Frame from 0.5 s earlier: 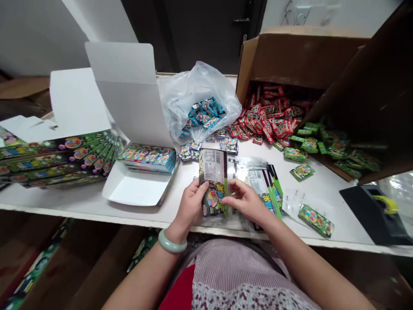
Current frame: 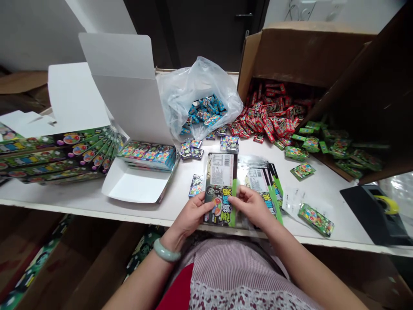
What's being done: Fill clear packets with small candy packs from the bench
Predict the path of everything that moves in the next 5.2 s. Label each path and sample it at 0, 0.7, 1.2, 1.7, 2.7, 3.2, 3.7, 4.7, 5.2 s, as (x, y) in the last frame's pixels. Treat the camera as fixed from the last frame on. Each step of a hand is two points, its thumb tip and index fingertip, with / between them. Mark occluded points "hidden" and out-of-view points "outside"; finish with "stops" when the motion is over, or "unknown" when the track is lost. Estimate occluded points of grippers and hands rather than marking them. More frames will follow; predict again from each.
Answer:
clear packet with black and green printed card: (221, 189) (232, 215) (237, 225) (235, 223) (232, 224) (239, 216) (241, 217) (241, 221) (228, 193)
left hand: (218, 202)/(219, 195) (220, 186)/(220, 181) (220, 191)/(223, 187) (224, 191)/(222, 190) (226, 199)/(225, 197) (227, 189)/(227, 187) (228, 188)/(227, 186) (239, 195)/(235, 193) unknown
right hand: (229, 199)/(238, 202) (242, 198)/(245, 185) (254, 197)/(253, 197) (248, 198)/(250, 198) (250, 200)/(247, 200) (274, 187)/(269, 175) (313, 190)/(314, 193) (239, 187)/(244, 188) (304, 161)/(305, 158)

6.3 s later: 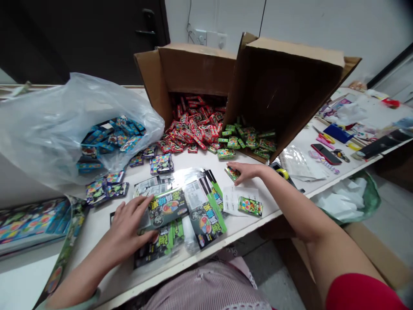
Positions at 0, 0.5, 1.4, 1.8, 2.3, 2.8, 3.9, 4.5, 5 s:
clear packet with black and green printed card: (163, 211) (163, 210) (158, 222) (163, 227) (152, 220) (134, 221) (155, 216) (154, 224) (157, 228)
green candy pack: (232, 173) (199, 188) (195, 184) (192, 212) hidden hidden hidden hidden hidden
red candy pack: hidden hidden hidden hidden hidden (194, 149) (185, 192) (185, 190) (184, 217)
left hand: (152, 224)/(152, 196) (157, 235)/(149, 197) (153, 251)/(147, 208) (157, 253)/(149, 209) (143, 242)/(132, 208) (131, 238)/(116, 207) (147, 243)/(136, 207) (148, 252)/(138, 210) (149, 257)/(142, 214)
right hand: (237, 184)/(225, 166) (203, 206)/(190, 173) (194, 203)/(184, 175) (192, 230)/(176, 201) (178, 180)/(175, 177) (196, 149)/(197, 152) (193, 203)/(178, 185) (190, 201)/(175, 185) (193, 223)/(171, 207)

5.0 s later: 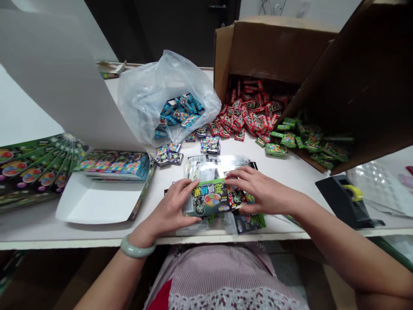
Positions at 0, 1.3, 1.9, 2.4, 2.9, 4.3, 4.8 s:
clear packet with black and green printed card: (208, 197) (190, 185) (198, 189) (200, 197) (200, 194) (182, 193) (174, 188)
purple candy pack: hidden (209, 140) (226, 176) (231, 187) (232, 172) hidden hidden
blue candy pack: hidden hidden hidden hidden hidden (183, 123) (192, 126)
left hand: (198, 217)/(199, 182) (185, 202)/(176, 171) (195, 213)/(189, 177) (193, 220)/(190, 181) (195, 215)/(193, 178) (180, 218)/(166, 181) (172, 207)/(159, 176)
right hand: (242, 205)/(225, 184) (213, 148)/(213, 132) (231, 198)/(226, 167) (237, 208)/(227, 177) (234, 193)/(231, 163) (182, 129)/(181, 125) (200, 114)/(199, 117)

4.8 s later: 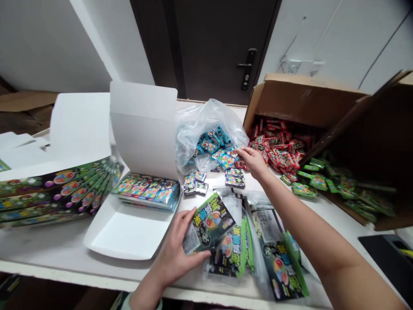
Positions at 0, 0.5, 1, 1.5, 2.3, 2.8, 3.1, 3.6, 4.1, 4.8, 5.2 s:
clear packet with black and green printed card: (209, 225) (228, 230) (239, 236) (240, 239) (239, 226) (266, 295) outside (265, 296) (267, 305) outside outside
blue candy pack: (227, 158) (271, 198) (280, 214) (274, 225) (264, 216) hidden hidden hidden hidden hidden hidden
left hand: (205, 247)/(197, 209) (221, 251)/(219, 214) (230, 259)/(229, 219) (231, 264)/(229, 221) (240, 255)/(221, 215) (250, 283)/(236, 241) (245, 288)/(241, 249) (243, 275)/(245, 249) (256, 263)/(256, 260) (256, 269)/(259, 272) (259, 266)/(267, 273)
right hand: (237, 149)/(233, 150) (286, 209)/(284, 202) (292, 228)/(296, 227) (287, 236)/(284, 223) (269, 249)/(273, 222) (274, 256)/(264, 247) (274, 273)/(264, 266) (281, 264)/(280, 252) (278, 268)/(281, 266) (282, 279)/(278, 275) (285, 274)/(279, 267)

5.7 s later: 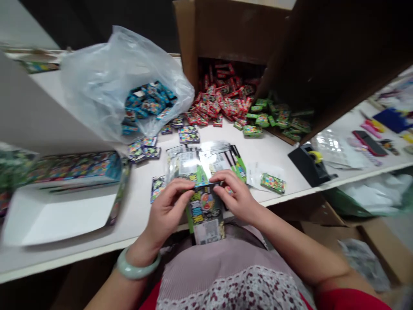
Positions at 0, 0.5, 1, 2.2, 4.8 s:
translucent plastic bag of blue candy packs: (128, 90) (128, 90) (128, 90) (128, 90) (122, 70)
left hand: (191, 193)/(194, 190) (191, 187)/(194, 184) (198, 187)/(197, 185) (192, 219)/(196, 200) (163, 111)/(158, 108)
right hand: (219, 186)/(213, 180) (259, 164)/(258, 164) (251, 158)/(253, 161) (198, 185)/(203, 188) (136, 22)/(140, 13)

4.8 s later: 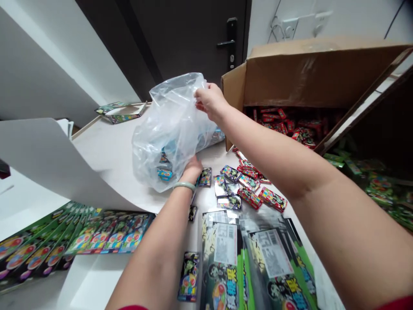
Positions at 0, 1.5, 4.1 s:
translucent plastic bag of blue candy packs: (177, 133) (182, 151) (186, 131)
left hand: (206, 160)/(202, 155) (181, 133)/(178, 125) outside
right hand: (195, 95)/(199, 88) (188, 158)/(180, 156) (223, 124)/(224, 114)

